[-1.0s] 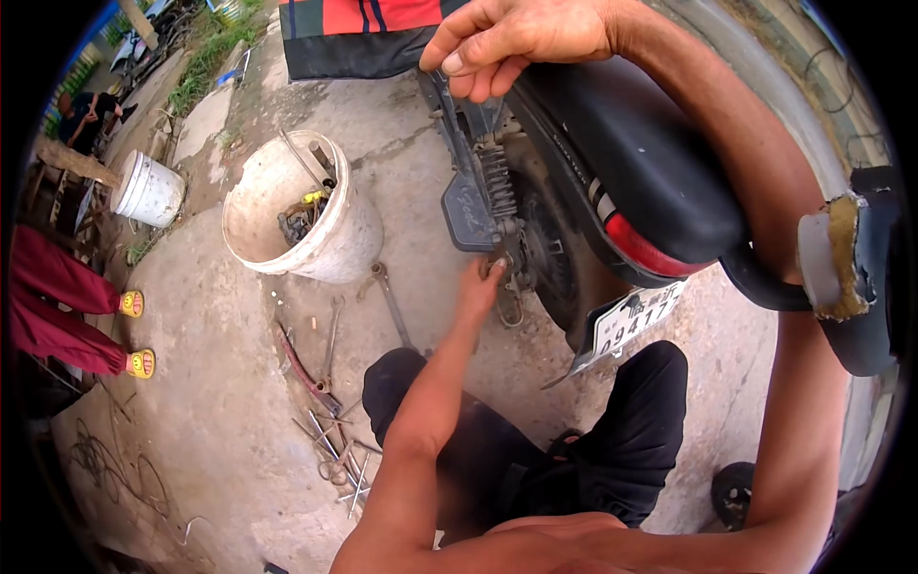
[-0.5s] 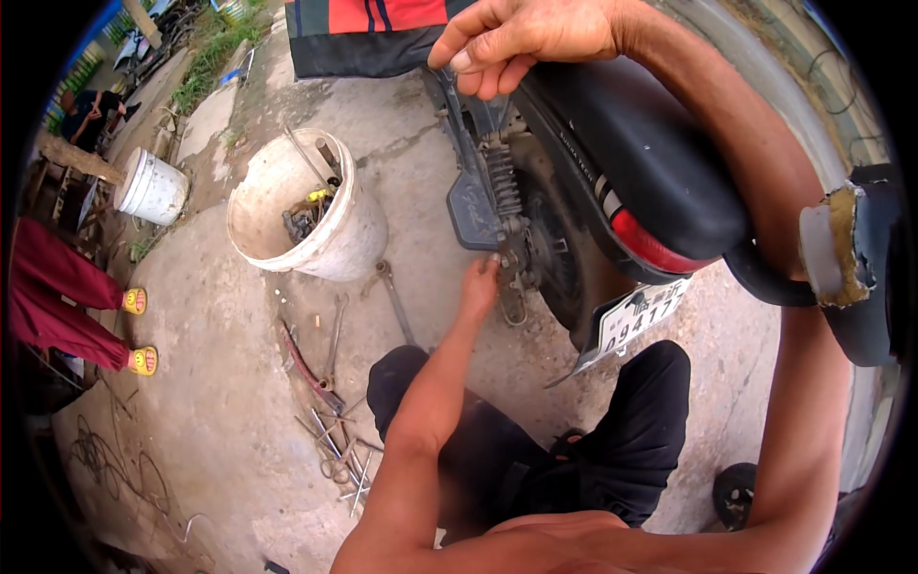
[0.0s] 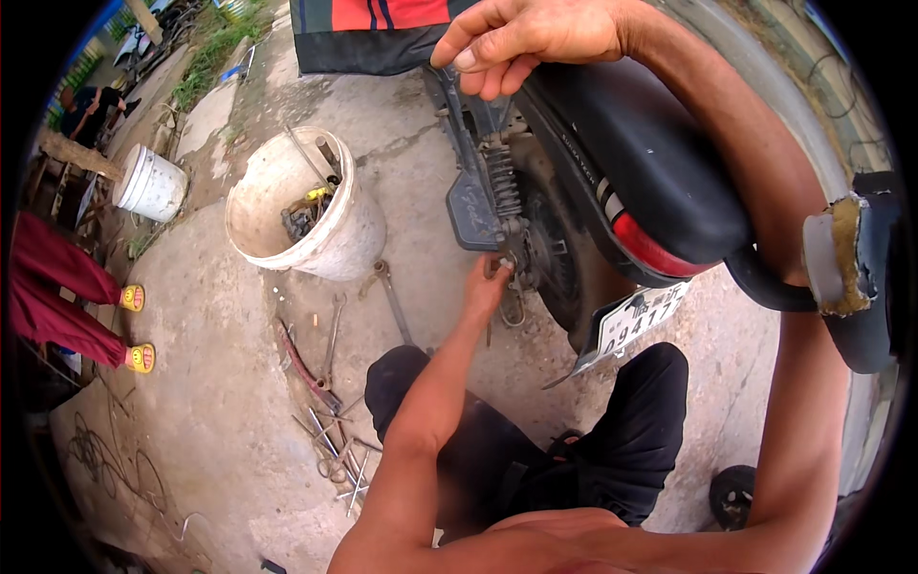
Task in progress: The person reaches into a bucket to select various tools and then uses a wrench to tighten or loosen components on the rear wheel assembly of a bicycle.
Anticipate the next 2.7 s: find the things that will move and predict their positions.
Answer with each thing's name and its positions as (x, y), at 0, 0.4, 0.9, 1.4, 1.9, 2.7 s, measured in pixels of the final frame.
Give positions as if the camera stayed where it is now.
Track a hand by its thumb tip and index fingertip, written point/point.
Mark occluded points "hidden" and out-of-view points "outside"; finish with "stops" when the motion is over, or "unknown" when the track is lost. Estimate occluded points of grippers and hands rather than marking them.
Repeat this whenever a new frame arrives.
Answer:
left hand: (504, 256)/(506, 265) (510, 264)/(505, 261) (513, 268)/(506, 253) (508, 271)/(501, 253) (508, 266)/(502, 256) (342, 272)/(386, 272)

